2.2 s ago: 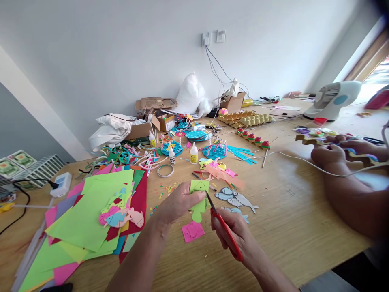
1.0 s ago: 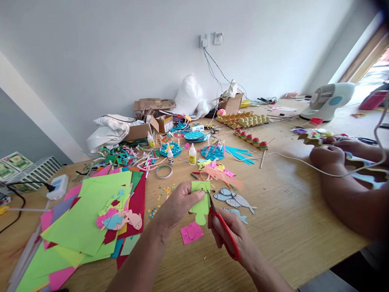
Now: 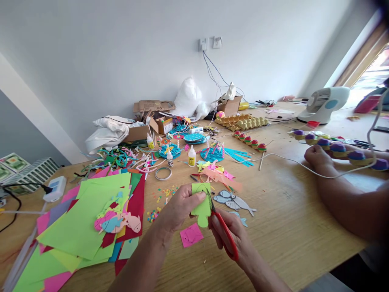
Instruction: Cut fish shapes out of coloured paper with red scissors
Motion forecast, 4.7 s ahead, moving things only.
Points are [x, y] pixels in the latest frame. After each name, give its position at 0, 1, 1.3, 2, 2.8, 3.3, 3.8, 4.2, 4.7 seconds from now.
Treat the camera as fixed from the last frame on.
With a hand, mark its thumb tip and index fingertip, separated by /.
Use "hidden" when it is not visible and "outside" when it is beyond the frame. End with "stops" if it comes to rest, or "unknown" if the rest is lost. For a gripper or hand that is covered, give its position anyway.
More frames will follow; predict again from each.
red scissors: [220, 221] [219, 221] [218, 220] [207, 208] [200, 209] [203, 220] [203, 221] [205, 218] [203, 184]
green paper fish cutout: [202, 204] [201, 207] [199, 207] [190, 199] [184, 201] [186, 212] [183, 216] [177, 210] [180, 207]
left hand: [207, 193]/[203, 203] [208, 196]/[204, 204] [207, 196]/[203, 204] [197, 185]/[193, 194] [192, 188]/[186, 195] [195, 198]/[190, 208] [193, 203]/[186, 212] [187, 200]/[180, 207] [192, 199]/[184, 204]
right hand: [209, 213]/[214, 235] [208, 213]/[215, 234] [207, 214]/[215, 234] [195, 204]/[204, 219] [190, 205]/[202, 220] [191, 215]/[200, 232] [195, 212]/[198, 234] [200, 211]/[204, 238] [190, 196]/[193, 193]

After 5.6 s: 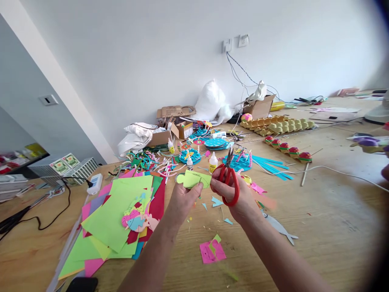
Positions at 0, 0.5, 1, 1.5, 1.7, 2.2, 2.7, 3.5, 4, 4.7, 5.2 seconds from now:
red scissors: [228, 176] [225, 173] [214, 216] [215, 219] [217, 220] [218, 221] [220, 222] [228, 224] [231, 225] [233, 229] [235, 229]
green paper fish cutout: [194, 179] [192, 176] [182, 177] [183, 179] [184, 179] [186, 180] [188, 181] [196, 188] [197, 207] [200, 208] [201, 208]
left hand: [203, 184]/[201, 192] [202, 182]/[199, 189] [194, 182]/[196, 188] [196, 183]/[199, 188] [197, 184]/[201, 188] [200, 186]/[202, 191] [201, 188]/[204, 191] [192, 184]/[191, 179] [206, 198]/[205, 202] [210, 195]/[202, 203] [213, 197]/[204, 205]
right hand: [209, 181]/[213, 180] [206, 179]/[210, 178] [201, 209]/[209, 227] [201, 212]/[212, 231] [202, 213]/[214, 233] [204, 216]/[217, 234] [207, 217]/[219, 236] [212, 220]/[233, 237] [216, 221]/[234, 240] [217, 223]/[230, 241] [219, 224]/[233, 243]

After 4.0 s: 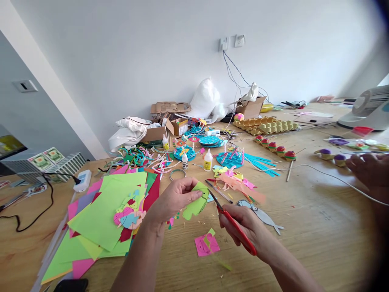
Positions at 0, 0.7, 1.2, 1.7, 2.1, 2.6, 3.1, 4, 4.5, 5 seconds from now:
red scissors: [229, 218] [230, 221] [232, 222] [241, 193] [235, 194] [232, 195] [230, 192] [226, 217] stops
green paper fish cutout: [196, 202] [198, 202] [200, 203] [207, 206] [208, 205] [211, 197] [209, 194] [204, 189] [204, 190] [206, 191]
left hand: [205, 193]/[203, 197] [209, 189]/[200, 198] [212, 192]/[202, 200] [217, 196]/[216, 203] [216, 196]/[214, 203] [217, 195]/[215, 205] [219, 196]/[219, 204] [212, 191]/[209, 198] [211, 191]/[209, 199] [214, 193]/[212, 201]
right hand: [214, 215]/[230, 232] [216, 216]/[227, 233] [217, 218]/[230, 235] [218, 198]/[224, 197] [215, 199]/[220, 198] [214, 195]/[219, 199] [215, 193]/[220, 197] [212, 208]/[221, 224] stops

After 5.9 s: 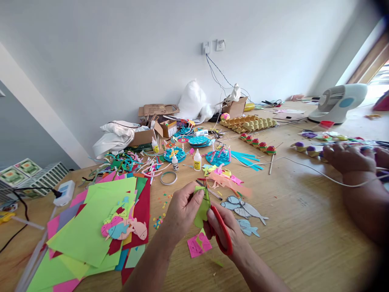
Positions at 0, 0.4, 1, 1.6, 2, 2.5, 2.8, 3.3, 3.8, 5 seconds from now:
red scissors: [215, 215] [216, 216] [217, 220] [225, 219] [216, 193] [231, 180] [225, 184] [209, 221] [207, 221] [210, 221]
green paper fish cutout: [202, 207] [202, 210] [199, 214] [192, 206] [194, 213] [193, 182] [188, 183] [178, 182] [180, 183] [185, 184]
left hand: [204, 189]/[200, 203] [203, 192]/[201, 204] [205, 195]/[199, 206] [201, 198]/[193, 205] [205, 212]/[200, 213] [208, 190]/[203, 199] [200, 191]/[198, 200] [190, 185]/[190, 197] [193, 187]/[194, 196] [197, 187]/[198, 196]
right hand: [204, 207]/[206, 224] [205, 210]/[207, 229] [207, 214]/[212, 233] [214, 215]/[218, 230] [201, 205]/[208, 202] [208, 183]/[213, 183] [204, 189]/[209, 188] [196, 215]/[204, 233] [195, 213]/[201, 230] [198, 211]/[208, 231]

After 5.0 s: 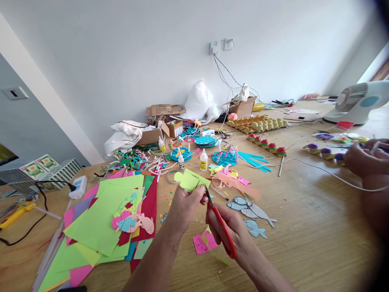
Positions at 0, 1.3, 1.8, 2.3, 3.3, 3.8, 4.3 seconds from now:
red scissors: [217, 217] [219, 218] [220, 218] [222, 220] [223, 223] [225, 224] [226, 225]
green paper fish cutout: [193, 181] [195, 182] [195, 182] [198, 184] [197, 185] [198, 187] [200, 188]
left hand: [204, 185]/[205, 193] [207, 188]/[209, 194] [206, 188]/[210, 192] [206, 188]/[208, 197] [207, 193]/[209, 199] [207, 195]/[208, 202] [207, 194]/[208, 203]
right hand: [205, 207]/[215, 227] [207, 211]/[217, 228] [209, 213]/[219, 230] [210, 213]/[217, 232] [210, 216]/[224, 234] [213, 219]/[227, 235] [215, 220]/[229, 235]

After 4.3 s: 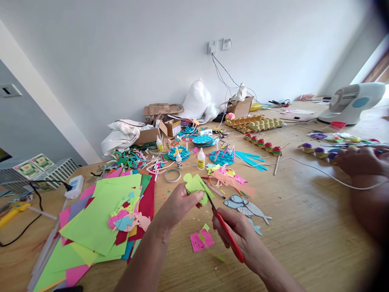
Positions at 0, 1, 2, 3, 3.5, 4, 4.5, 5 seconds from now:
red scissors: [222, 222] [221, 224] [223, 220] [224, 221] [225, 222] [228, 225] stops
green paper fish cutout: [197, 187] [198, 190] [208, 192] [206, 194] [204, 195] [206, 197] stops
left hand: [203, 193]/[204, 201] [205, 187]/[200, 196] [212, 189]/[208, 202] [210, 191]/[205, 200] [210, 193]/[204, 202] [211, 195]/[205, 204] [209, 200]/[205, 210] [208, 197]/[204, 207]
right hand: [211, 217]/[225, 232] [209, 216]/[219, 235] [216, 210]/[211, 229] [215, 212]/[218, 235] [214, 215]/[217, 236] [216, 215]/[220, 238] [216, 220]/[226, 241] [215, 221]/[224, 240]

